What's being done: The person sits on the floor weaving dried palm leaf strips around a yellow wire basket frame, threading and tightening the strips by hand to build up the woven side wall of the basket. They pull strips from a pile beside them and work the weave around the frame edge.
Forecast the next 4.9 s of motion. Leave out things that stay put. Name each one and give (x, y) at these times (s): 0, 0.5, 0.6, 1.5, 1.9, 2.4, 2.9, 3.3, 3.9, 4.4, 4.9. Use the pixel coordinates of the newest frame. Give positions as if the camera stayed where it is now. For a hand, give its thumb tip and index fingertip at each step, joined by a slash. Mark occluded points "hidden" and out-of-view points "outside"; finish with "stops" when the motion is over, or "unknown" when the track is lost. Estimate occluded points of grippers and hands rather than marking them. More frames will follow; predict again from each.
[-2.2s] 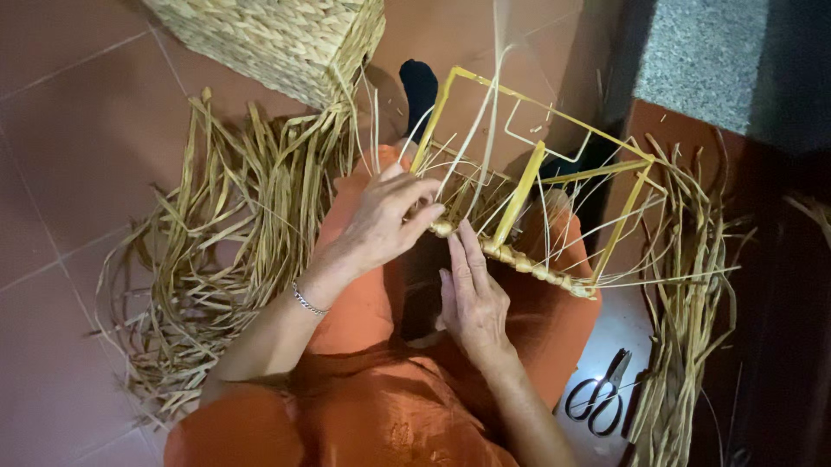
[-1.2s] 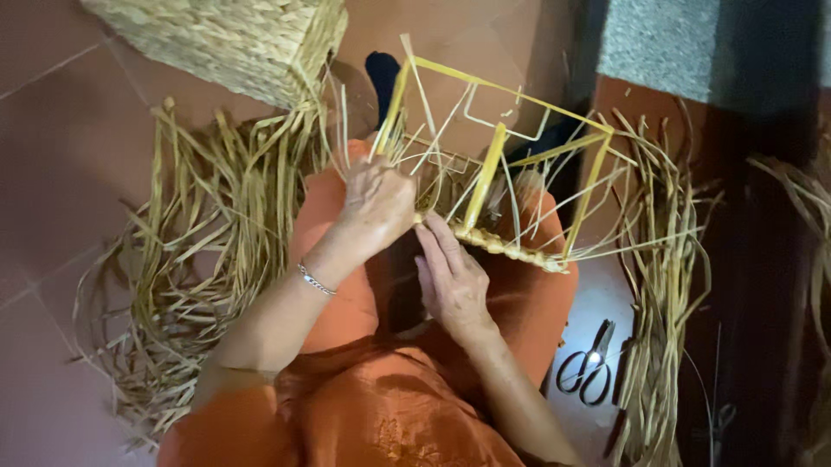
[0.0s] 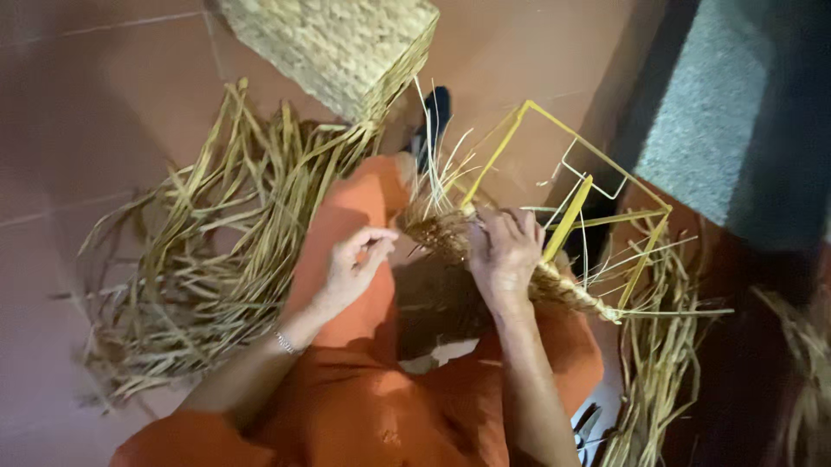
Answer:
partly woven yellow wire basket: (545, 227) (518, 202) (519, 197) (565, 145) (546, 172) (504, 235) (518, 241) (494, 245) (503, 243) stops
left hand: (389, 245)/(393, 237) (382, 235)/(368, 209) (370, 204)/(351, 183) (350, 117)/(355, 102) (366, 167)/(375, 165) (367, 217)/(371, 220) (378, 208)/(378, 216) (341, 199)/(343, 204) (344, 196)/(350, 200) (348, 194)/(351, 199) (350, 191)/(353, 197)
right hand: (474, 229)/(479, 212) (610, 217)/(619, 203) (650, 226)/(655, 214) (680, 268)/(693, 250) (620, 293)/(635, 275) (563, 326)/(585, 318) (605, 323)/(598, 322) (599, 379)/(599, 373) (617, 440)/(623, 452) (614, 443)/(621, 452) (632, 450)/(644, 459)

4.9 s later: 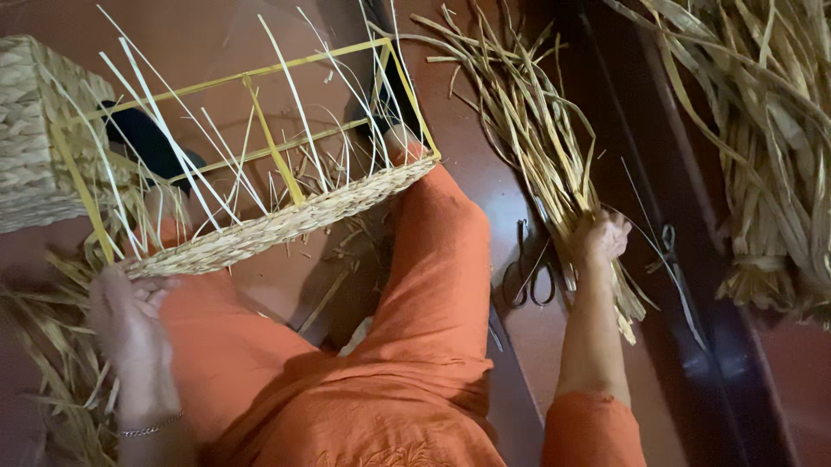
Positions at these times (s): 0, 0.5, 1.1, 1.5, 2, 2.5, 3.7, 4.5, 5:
partly woven yellow wire basket: (262, 166) (266, 161) (233, 148) (232, 134) (201, 142) (201, 142) (222, 143) (219, 140) (202, 141)
long dried palm leaf strip: (584, 182) (611, 150) (316, 183) (276, 173) (251, 166) (239, 179) (217, 204) (216, 201) (207, 204)
left hand: (108, 263)/(130, 259) (123, 257)/(123, 248) (140, 211)/(141, 198) (163, 188)/(175, 173) (118, 188)/(123, 197) (43, 225)/(46, 234) (116, 215)/(135, 207) (172, 209)/(148, 193) (187, 213)/(178, 197)
right hand: (580, 200)/(594, 198) (597, 171)/(598, 172) (388, 175)/(389, 166) (271, 181)/(282, 155) (217, 184)/(222, 181) (207, 197)/(201, 196) (225, 201)/(221, 210) (188, 217)/(194, 198) (181, 244)/(125, 227)

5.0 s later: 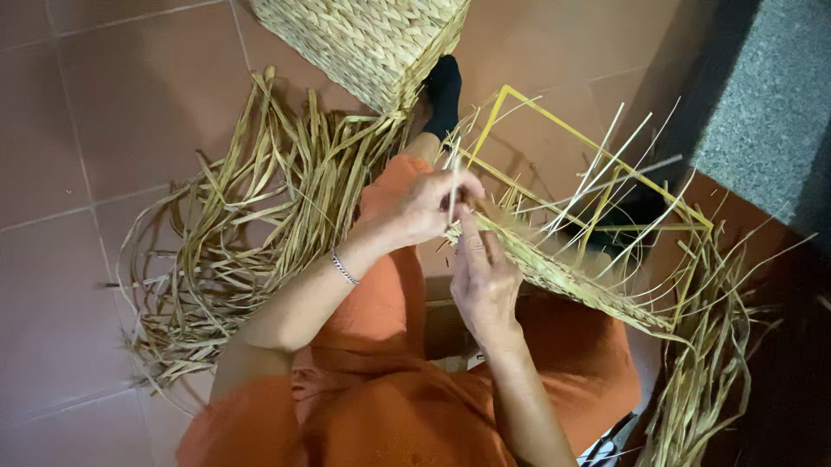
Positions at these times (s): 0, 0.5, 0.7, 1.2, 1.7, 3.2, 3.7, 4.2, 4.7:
long dried palm leaf strip: (500, 233) (501, 224) (499, 222) (490, 248) (501, 247) (495, 252) (501, 252) (509, 246) (519, 249)
left hand: (462, 211)/(472, 200) (468, 214)/(468, 206) (468, 206)/(466, 198) (474, 191)/(471, 189) (465, 211)/(490, 205) (480, 214)/(478, 210) (479, 207)/(480, 196) (486, 211)/(486, 192) (502, 248)/(511, 224)
right hand: (466, 244)/(467, 213) (516, 231)/(538, 228) (514, 225)/(535, 238) (493, 258)/(509, 268) (501, 270)/(512, 268) (501, 236)/(521, 245) (503, 264)/(526, 265) (530, 250)/(540, 254) (535, 249)/(547, 251)

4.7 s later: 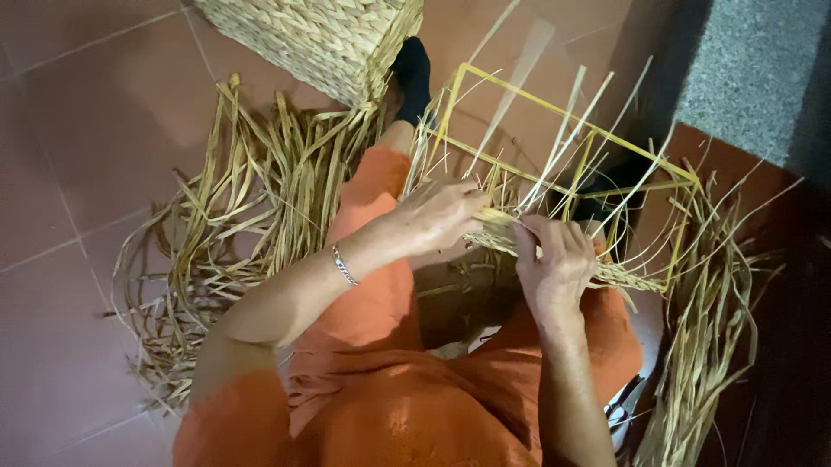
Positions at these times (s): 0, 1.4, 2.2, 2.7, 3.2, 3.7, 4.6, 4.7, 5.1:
long dried palm leaf strip: (500, 223) (508, 218) (495, 230) (503, 235) (503, 247) (586, 247) (595, 196) (598, 195) (615, 193)
left hand: (483, 225)/(489, 199) (476, 207)/(476, 209) (480, 195)/(465, 197) (486, 196)/(491, 127) (479, 201)/(493, 198) (476, 213)/(490, 206) (489, 219)/(496, 202) (492, 226)/(496, 204) (496, 216)/(494, 213)
right hand: (515, 221)/(527, 222) (484, 223)/(482, 213) (495, 236)/(503, 239) (493, 254)/(530, 228) (504, 260)/(517, 254) (540, 241)/(536, 245) (510, 225)/(511, 207) (514, 224)/(513, 206) (542, 200)/(554, 185)

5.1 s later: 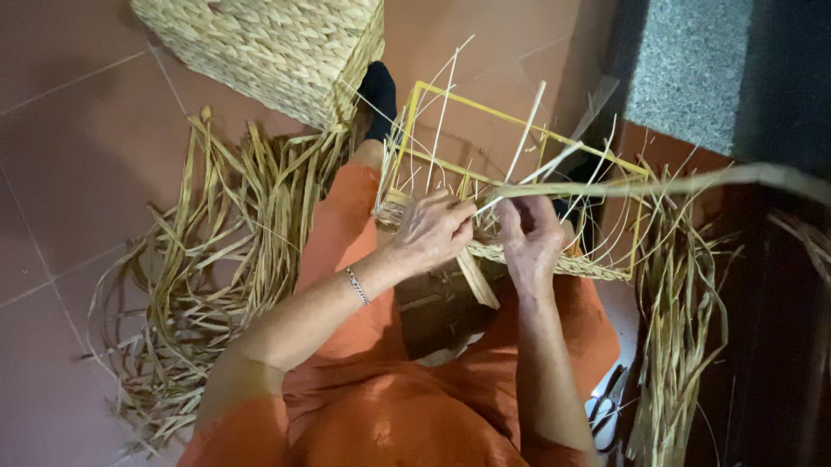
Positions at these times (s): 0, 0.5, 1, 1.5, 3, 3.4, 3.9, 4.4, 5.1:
long dried palm leaf strip: (571, 189) (589, 174) (571, 247) (518, 272) (524, 244) (525, 258) (518, 271) (511, 247) (518, 264)
left hand: (465, 220)/(464, 218) (459, 223)/(466, 216) (467, 219)/(463, 218) (472, 210)/(458, 207) (399, 194)/(382, 169) (460, 213)/(461, 211) (459, 225)/(472, 220) (467, 232)/(474, 222) (473, 224)/(484, 215)
right hand: (506, 201)/(516, 187) (507, 207)/(508, 198) (498, 221)/(503, 212) (485, 229)/(495, 242) (511, 224)/(503, 235) (506, 236)/(500, 242) (499, 265)/(477, 263) (494, 253)/(503, 232) (499, 241)/(507, 222)

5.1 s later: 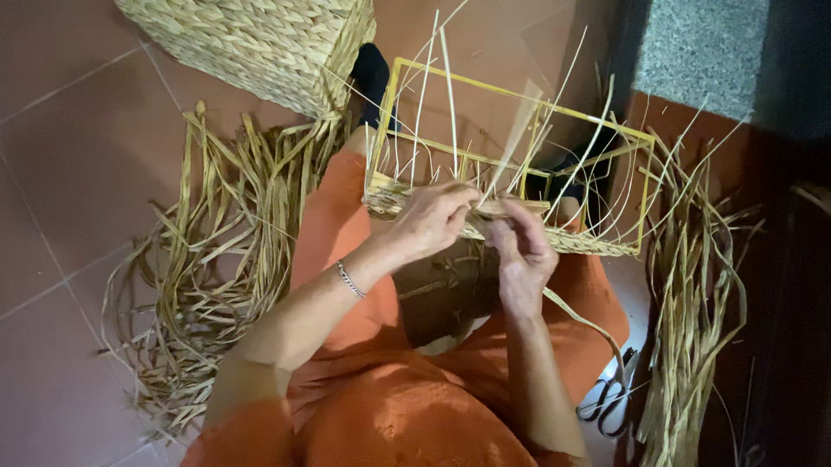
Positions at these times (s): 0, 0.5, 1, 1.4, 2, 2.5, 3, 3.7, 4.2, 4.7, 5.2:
partly woven yellow wire basket: (504, 169) (506, 171) (507, 174) (494, 191) (494, 199) (514, 194) (514, 194) (513, 174) stops
long dried palm leaf strip: (519, 246) (506, 250) (507, 266) (493, 292) (482, 287) (487, 260) stops
dried palm leaf strip with wide yellow end: hidden hidden hidden hidden (696, 390) (677, 347) (602, 303) (586, 273) (579, 256) (577, 252) (581, 250)
left hand: (469, 207)/(480, 197) (477, 203)/(465, 196) (475, 197)/(475, 161) (452, 204)/(460, 172) (445, 206)/(447, 182) (488, 288)/(500, 275) (491, 309)/(477, 309) (464, 216)/(465, 206) (463, 233)/(457, 229) (464, 215)/(465, 213) (465, 199)/(469, 166)
right hand: (497, 224)/(505, 203) (498, 219)/(512, 227) (520, 249)/(533, 241) (539, 328)/(541, 331) (655, 445)/(657, 447) (649, 367)/(675, 360) (547, 311)/(558, 294) (511, 224)/(523, 224) (482, 216)/(495, 215) (480, 218)/(488, 216) (509, 231)/(523, 225)

